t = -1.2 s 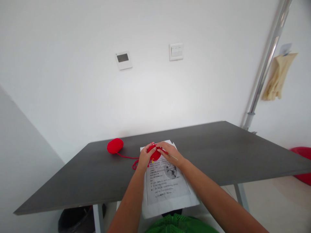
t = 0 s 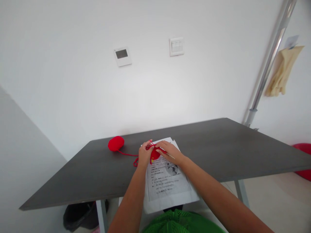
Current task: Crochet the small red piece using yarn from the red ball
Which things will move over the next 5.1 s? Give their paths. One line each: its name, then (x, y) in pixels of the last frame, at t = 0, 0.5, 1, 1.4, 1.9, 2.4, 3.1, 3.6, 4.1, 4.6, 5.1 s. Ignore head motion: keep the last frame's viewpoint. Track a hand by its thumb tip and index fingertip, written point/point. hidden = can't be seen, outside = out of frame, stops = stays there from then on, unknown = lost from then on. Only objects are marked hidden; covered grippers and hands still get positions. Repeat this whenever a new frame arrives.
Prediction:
red-handled crochet hook: (163, 150) (166, 148) (172, 142) (173, 141) (172, 141) (168, 145) (168, 146) (167, 149) (167, 149) (166, 148) (169, 145)
left hand: (153, 146)/(152, 140) (153, 147)/(152, 141) (156, 148)/(156, 145) (157, 148)/(156, 146) (158, 149)/(157, 146) (158, 149)/(157, 144) (155, 144)/(156, 142) (152, 144)/(155, 142) (151, 142)/(155, 144) (154, 145)/(156, 146) (154, 143)/(157, 148)
right hand: (158, 151)/(155, 149) (160, 147)/(157, 147) (164, 144)/(164, 145) (164, 143)/(164, 144) (163, 143)/(162, 144) (161, 145)/(158, 146) (161, 145)/(158, 145) (160, 146)/(157, 147) (159, 149)/(155, 148) (158, 149)/(156, 149) (160, 145)/(158, 147)

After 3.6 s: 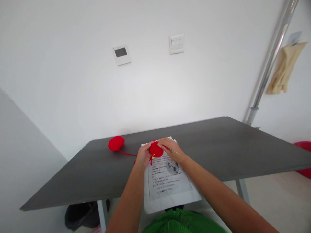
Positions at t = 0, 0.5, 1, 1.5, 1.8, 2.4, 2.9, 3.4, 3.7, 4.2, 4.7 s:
small red crochet piece: (156, 150) (154, 152) (154, 154) (154, 154) (155, 153) (154, 153) (153, 153) (152, 153) (152, 156) stops
red-handled crochet hook: (167, 148) (167, 148) (166, 147) (169, 144) (169, 144) (169, 143) (170, 141) stops
left hand: (152, 143)/(154, 141) (151, 142)/(155, 143) (154, 144)/(156, 145) (154, 142)/(157, 147) (156, 147)/(157, 143) (157, 147)/(156, 141) (156, 146)/(156, 141) (156, 147)/(156, 141) (156, 149)/(157, 144) stops
right hand: (160, 146)/(157, 146) (159, 148)/(155, 147) (158, 148)/(156, 148) (160, 144)/(158, 146) (160, 145)/(158, 145) (160, 145)/(158, 145) (161, 142)/(159, 143) (163, 141)/(161, 142) (165, 137)/(162, 142) (165, 139)/(162, 142) (164, 141)/(162, 142)

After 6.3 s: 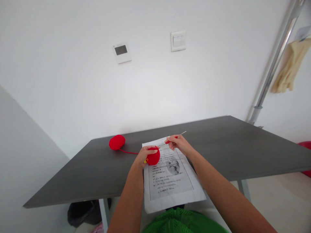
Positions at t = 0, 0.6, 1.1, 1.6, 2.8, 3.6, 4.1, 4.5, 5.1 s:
right hand: (167, 137)/(166, 143) (167, 138)/(167, 143) (167, 137)/(165, 143) (168, 138)/(166, 143) (167, 135)/(165, 140) (161, 146)/(162, 146) (162, 145)/(160, 145) (162, 144)/(160, 145) (164, 142)/(162, 144)

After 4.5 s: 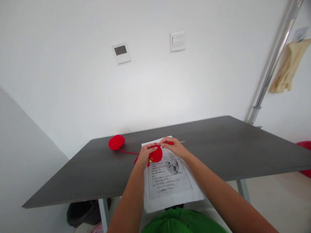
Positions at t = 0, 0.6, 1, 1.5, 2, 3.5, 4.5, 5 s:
left hand: (158, 148)/(159, 145) (157, 147)/(157, 143) (158, 148)/(157, 143) (159, 149)/(158, 144) (158, 148)/(157, 143) (153, 143)/(155, 147) (157, 147)/(156, 141) (155, 146)/(154, 141)

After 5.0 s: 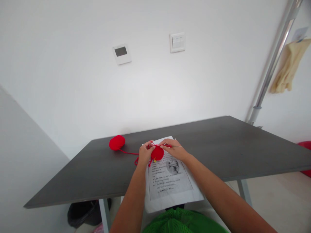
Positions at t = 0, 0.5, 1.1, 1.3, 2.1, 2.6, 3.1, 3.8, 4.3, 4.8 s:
red-handled crochet hook: (168, 146) (169, 144) (174, 140) (174, 140) (175, 138) (176, 139) (175, 138) (172, 143) (170, 145) (168, 146)
left hand: (155, 147)/(154, 141) (156, 147)/(156, 141) (159, 148)/(159, 143) (159, 149)/(159, 143) (159, 149)/(160, 144) (159, 150)/(159, 145) (159, 149)/(159, 145) (159, 150)/(160, 144) (159, 150)/(159, 140) (157, 145)/(156, 139)
right hand: (161, 146)/(160, 147) (162, 144)/(161, 146) (164, 140)/(162, 145) (164, 140)/(163, 145) (166, 138)/(165, 143) (166, 141)/(164, 145) (166, 138)/(164, 143) (162, 145)/(159, 145) (161, 147)/(158, 147) (160, 146)/(157, 145)

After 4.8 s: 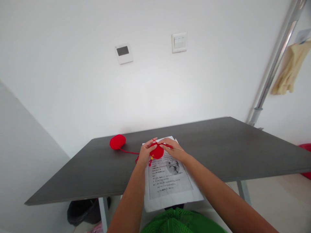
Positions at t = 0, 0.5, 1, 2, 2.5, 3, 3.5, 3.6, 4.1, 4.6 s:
red-handled crochet hook: (169, 146) (168, 148) (168, 148) (168, 149) (168, 147) (169, 145) (168, 146) (168, 146) (170, 144) (172, 140)
left hand: (157, 145)/(157, 138) (152, 141)/(153, 140) (152, 140)/(154, 141) (154, 142)/(154, 142) (154, 143)/(154, 143) (155, 145)/(157, 145) (155, 143)/(156, 140) (157, 145)/(156, 139) (156, 146)/(155, 139) (156, 149)/(157, 143)

